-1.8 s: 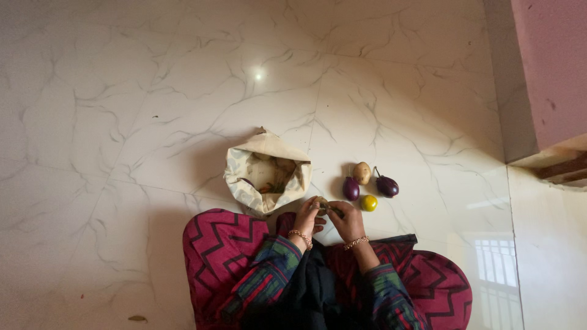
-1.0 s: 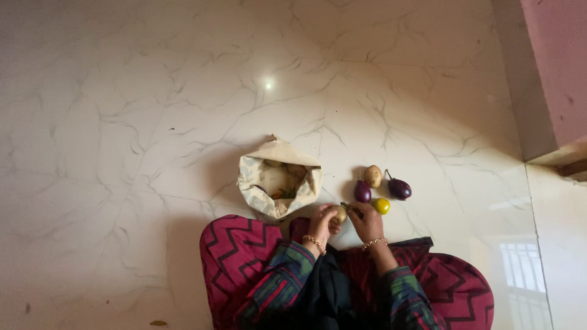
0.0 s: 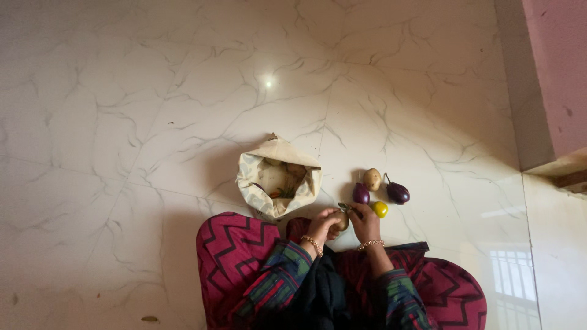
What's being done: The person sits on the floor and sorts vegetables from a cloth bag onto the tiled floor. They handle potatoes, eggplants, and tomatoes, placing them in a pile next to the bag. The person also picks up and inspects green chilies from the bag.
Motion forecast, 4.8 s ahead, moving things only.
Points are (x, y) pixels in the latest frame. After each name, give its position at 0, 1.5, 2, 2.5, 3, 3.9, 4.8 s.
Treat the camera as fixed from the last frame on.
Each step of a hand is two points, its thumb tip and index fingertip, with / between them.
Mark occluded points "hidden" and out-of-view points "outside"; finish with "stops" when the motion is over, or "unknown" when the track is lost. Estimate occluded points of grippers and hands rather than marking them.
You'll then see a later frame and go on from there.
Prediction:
small oval potato: (340, 220) (329, 216) (337, 218) (335, 212) (332, 212) (329, 202) (338, 176)
small dark green peeling tool: (348, 208) (340, 208) (347, 209) (345, 209) (343, 211) (336, 225) hidden
left hand: (338, 216)/(339, 209) (324, 210)/(330, 209) (334, 213)/(340, 209) (336, 207)/(339, 207) (336, 212)/(334, 204) (336, 206)/(328, 192) (341, 183)/(334, 169)
right hand: (350, 211)/(351, 204) (339, 211)/(342, 205) (346, 211)/(349, 204) (343, 211)/(345, 205) (343, 214)/(344, 206) (337, 229)/(336, 224) (334, 240)/(331, 238)

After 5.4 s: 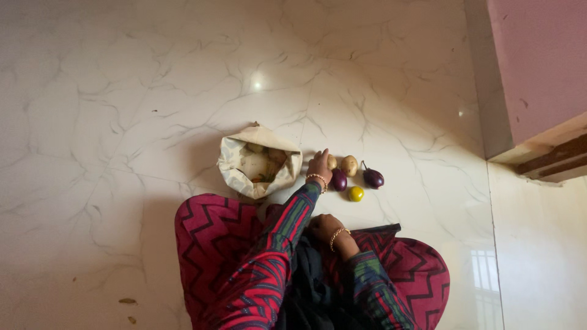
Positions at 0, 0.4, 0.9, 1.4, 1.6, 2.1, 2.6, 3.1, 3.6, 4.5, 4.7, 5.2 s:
large oblong potato: hidden hidden hidden (274, 162) (293, 181) (301, 211) (316, 206) (314, 208) (313, 210) (314, 208) (302, 203) (311, 209)
small dark green peeling tool: hidden hidden (307, 227) (313, 216) (322, 205) (327, 205) (333, 205) (324, 200) (319, 198) (325, 199) (306, 211) (322, 202)
left hand: (326, 167)/(327, 149) (276, 162)/(276, 157) (273, 161)/(279, 146) (278, 171)/(274, 156) (299, 188)/(287, 176) (286, 211)/(294, 176) (311, 186)/(318, 191) (308, 190)/(317, 196) (305, 191)/(315, 198) (306, 185)/(316, 194) (290, 184)/(301, 189) (302, 190)/(312, 195)
right hand: (311, 229)/(311, 228) (314, 229)/(312, 228) (313, 225)/(312, 224) (317, 219)/(316, 217) (326, 209)/(325, 201) (333, 202)/(331, 195) (327, 206)/(329, 199) (322, 203)/(324, 194) (321, 203)/(321, 194) (326, 203)/(326, 193) (304, 215)/(301, 205) (322, 205)/(325, 196)

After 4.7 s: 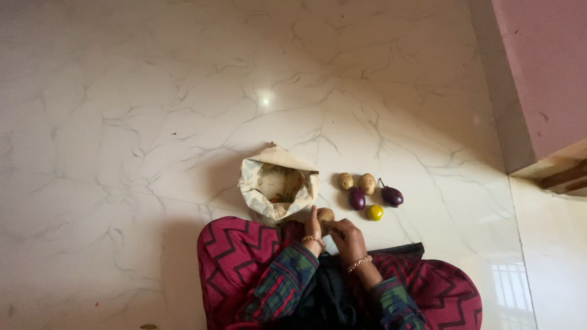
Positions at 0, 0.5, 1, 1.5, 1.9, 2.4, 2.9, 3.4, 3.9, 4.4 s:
large oblong potato: (325, 220) (334, 226) (338, 228) (329, 222) (326, 218) (342, 221) (345, 220) (339, 223) (327, 197) (356, 173)
small dark green peeling tool: (332, 228) (346, 219) (348, 213) (331, 224) (338, 219) (355, 212) (359, 209) (347, 214) (344, 218) (343, 219)
left hand: (311, 201)/(322, 205) (324, 206)/(333, 211) (331, 209)/(342, 218) (324, 204)/(332, 207) (320, 205)/(325, 205) (342, 211)/(346, 221) (335, 210)/(346, 226) (333, 213)/(343, 218) (328, 196)/(328, 189) (355, 180)/(353, 167)
right hand: (330, 232)/(327, 222) (346, 221)/(349, 212) (348, 216)/(349, 207) (333, 228)/(331, 217) (339, 223)/(339, 213) (353, 216)/(354, 207) (357, 212)/(359, 204) (348, 218)/(351, 209) (343, 221)/(344, 213) (335, 228)/(337, 225)

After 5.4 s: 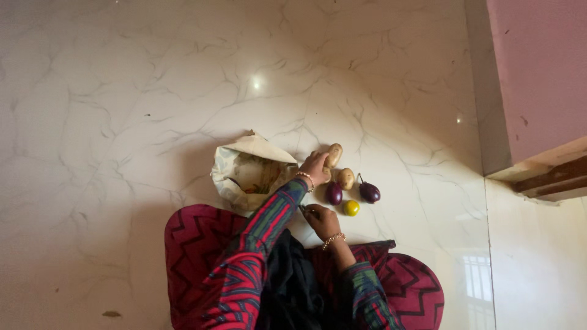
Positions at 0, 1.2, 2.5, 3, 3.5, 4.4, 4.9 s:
small round potato: hidden (254, 167) (312, 213) (317, 212) (316, 216) (313, 211) (312, 209)
small dark green peeling tool: (306, 210) (311, 213) (323, 206) (331, 201) (328, 200) (327, 200) (323, 201)
left hand: (328, 173)/(328, 153) (251, 179)/(250, 162) (313, 215)/(310, 205) (314, 211)/(315, 198) (313, 212)/(314, 200) (307, 212)/(312, 193) (306, 208)/(313, 196)
right hand: (306, 214)/(307, 209) (311, 217)/(313, 212) (323, 210)/(324, 201) (330, 205)/(332, 197) (328, 203)/(330, 195) (326, 205)/(326, 198) (323, 204)/(323, 196)

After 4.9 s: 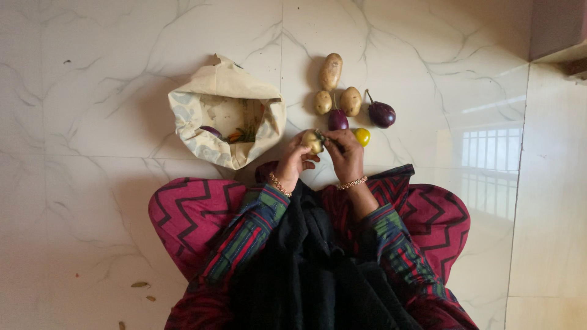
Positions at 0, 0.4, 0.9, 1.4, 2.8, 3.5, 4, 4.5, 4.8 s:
small round potato: (312, 141) (304, 137) (303, 139) (311, 140) (339, 76) stops
small purple eggplant: (211, 132) (211, 132) (211, 132) (211, 132) (211, 132) (227, 130) (240, 128) (294, 142) (302, 150)
small dark green peeling tool: (326, 138) (317, 145) (317, 147) (328, 146) hidden (300, 169) (301, 161) (318, 150) (313, 150)
left hand: (307, 148)/(312, 131) (306, 144)/(305, 127) (306, 145)/(303, 129) (315, 150)/(311, 128) (324, 101)/(322, 99) (220, 125)/(218, 121) (256, 127)/(247, 114) (285, 136)/(294, 135) (297, 142)/(303, 137)
right hand: (326, 142)/(325, 133) (319, 149)/(317, 140) (318, 151)/(316, 142) (325, 144)/(322, 140) (298, 170)/(299, 167) (305, 171)/(303, 165) (304, 165)/(301, 156) (319, 149)/(318, 142) (313, 154)/(313, 146)

